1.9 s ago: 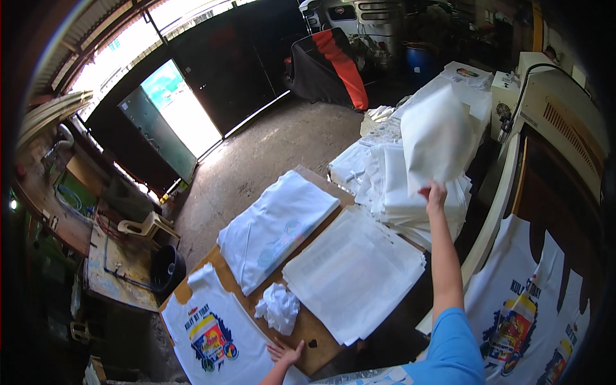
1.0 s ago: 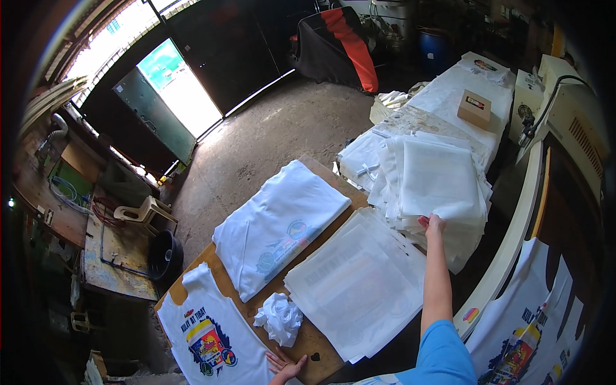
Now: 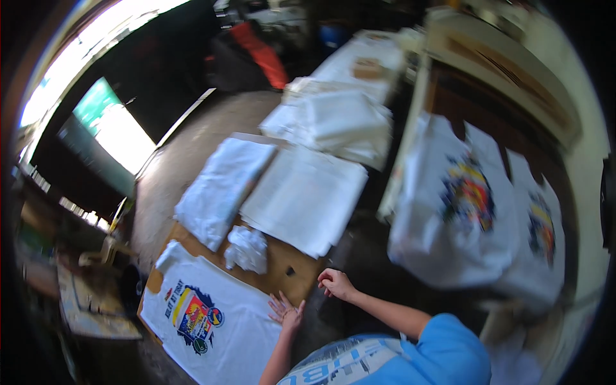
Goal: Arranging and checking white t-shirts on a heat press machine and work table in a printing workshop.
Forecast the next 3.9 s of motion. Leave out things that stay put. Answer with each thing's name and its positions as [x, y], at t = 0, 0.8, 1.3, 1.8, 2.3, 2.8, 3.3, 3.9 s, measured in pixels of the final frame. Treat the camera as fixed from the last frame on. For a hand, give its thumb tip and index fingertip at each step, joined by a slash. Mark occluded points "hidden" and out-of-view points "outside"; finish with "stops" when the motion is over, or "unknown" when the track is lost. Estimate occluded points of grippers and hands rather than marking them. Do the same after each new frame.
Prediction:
white shirt with colorful print: [539, 229] [539, 229] [524, 234] [526, 237] [521, 248] [496, 138] [457, 203] [457, 199]
left hand: [306, 303]/[279, 294] [363, 348]/[357, 338] [479, 287]/[473, 278] [489, 286]/[483, 287] [515, 241]/[511, 239] [439, 173]/[439, 163] [394, 260]/[393, 256] [398, 256]/[394, 253]
right hand: [326, 280]/[322, 279] [452, 333]/[448, 331] [530, 311]/[532, 308] [550, 310]/[547, 309] unknown

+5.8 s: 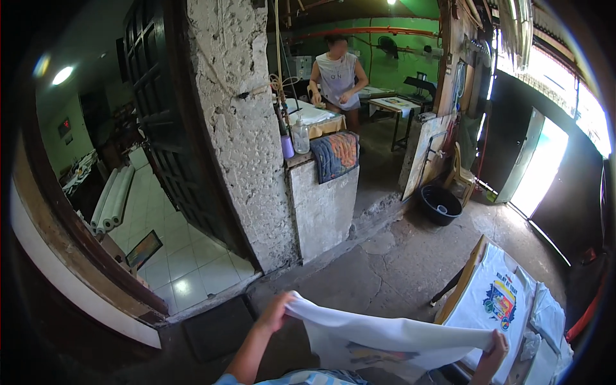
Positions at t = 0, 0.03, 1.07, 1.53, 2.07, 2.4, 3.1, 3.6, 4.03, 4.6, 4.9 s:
white shirt with colorful print: [380, 345] [383, 337] [388, 325] [391, 328] [408, 313] [386, 350] outside outside [486, 366] [527, 271] [549, 242]
left hand: [290, 295]/[298, 299] [283, 291]/[293, 293] [272, 248]/[281, 248] [251, 237]/[263, 232] [279, 253]/[286, 246] [261, 257]/[273, 252] [407, 336]/[415, 330] [420, 350]/[427, 341] [454, 285]/[458, 276] [523, 175]/[524, 178] [530, 196]/[530, 188]
right hand: [496, 340]/[497, 335] [504, 335]/[503, 334] [526, 337]/[523, 339] [540, 358]/[539, 353] outside/[511, 384] unknown

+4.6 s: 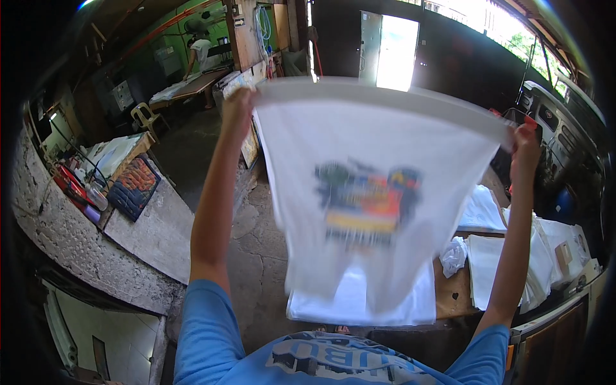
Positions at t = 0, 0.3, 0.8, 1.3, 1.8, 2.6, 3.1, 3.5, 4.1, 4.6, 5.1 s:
white shirt with colorful print: [368, 193] [387, 140] [376, 229] [372, 239] [377, 241] [386, 305] stops
left hand: [251, 93]/[253, 97] [265, 114]/[262, 104] [300, 284]/[305, 283] [297, 304]/[301, 302] [294, 308]/[298, 308] [340, 304]/[344, 304] [311, 375]/[312, 374] outside/[324, 384] outside unknown
right hand: [516, 133]/[519, 130] [521, 160]/[523, 156] [447, 288]/[447, 287] [439, 305]/[437, 304] [436, 311]/[434, 310] [378, 371]/[382, 367] outside outside outside unknown

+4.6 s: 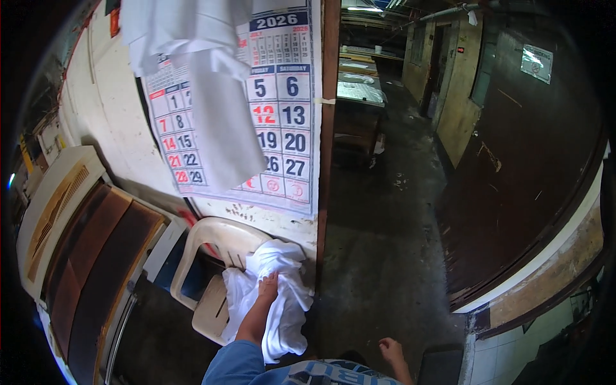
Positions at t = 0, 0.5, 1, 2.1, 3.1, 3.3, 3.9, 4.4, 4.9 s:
plain white shirt panel: [269, 289] [275, 296] [320, 335] outside hidden hidden hidden [94, 351] [94, 345]
plain white shirt panel: hidden hidden hidden hidden [193, 307] [168, 253] [127, 252] stops
left hand: [274, 285]/[277, 274] [300, 303]/[302, 300] [323, 350]/[322, 353] outside unknown
right hand: [380, 347]/[380, 343] [352, 303]/[348, 296] [305, 324]/[304, 327] outside [138, 225]/[140, 228] [102, 197]/[107, 196] unknown

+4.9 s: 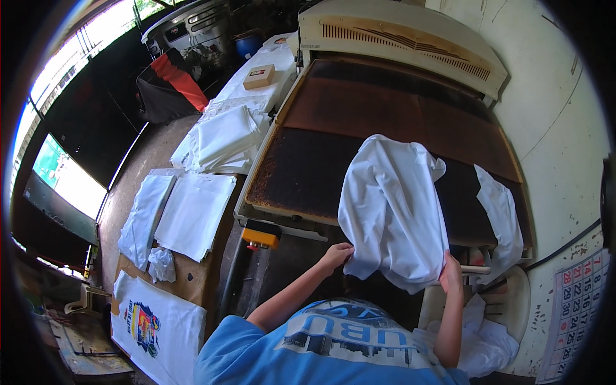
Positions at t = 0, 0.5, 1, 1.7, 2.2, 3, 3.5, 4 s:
plain white shirt panel: [395, 212] [385, 171] [366, 119] [359, 45] [356, 118] [355, 129] [360, 131] [360, 131]
left hand: [352, 248]/[354, 251] [225, 133]/[227, 114] [207, 44]/[213, 33] [272, 29]/[269, 16] [288, 118]/[288, 109] [275, 153]/[277, 148] [247, 201]/[246, 192] [335, 225]/[340, 215]
right hand: [449, 249]/[438, 248] [532, 205]/[521, 190] [536, 105]/[515, 94] [456, 50]/[453, 47] [428, 125]/[429, 130] [426, 177]/[430, 182] [440, 206]/[444, 210] [453, 267]/[455, 270]

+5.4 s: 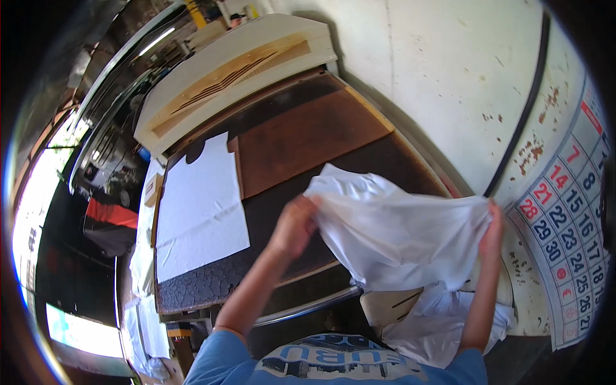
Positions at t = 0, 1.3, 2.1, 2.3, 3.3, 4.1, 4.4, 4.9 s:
plain white shirt panel: [399, 236] [311, 154] [306, 136] [311, 150] [313, 161] [296, 149] stops
left hand: [312, 201]/[322, 200] [181, 130]/[180, 125] [240, 164]/[232, 160] [254, 187]/[248, 183] [261, 229]/[261, 223] [191, 353]/[181, 347] outside/[181, 384] [173, 359]/[178, 360]
right hand: [493, 206]/[484, 199] [348, 38]/[348, 43] [368, 98]/[373, 104] [378, 122]/[383, 128] [408, 155]/[411, 155] [222, 280]/[218, 274] [171, 306]/[167, 302] [152, 286]/[151, 285]

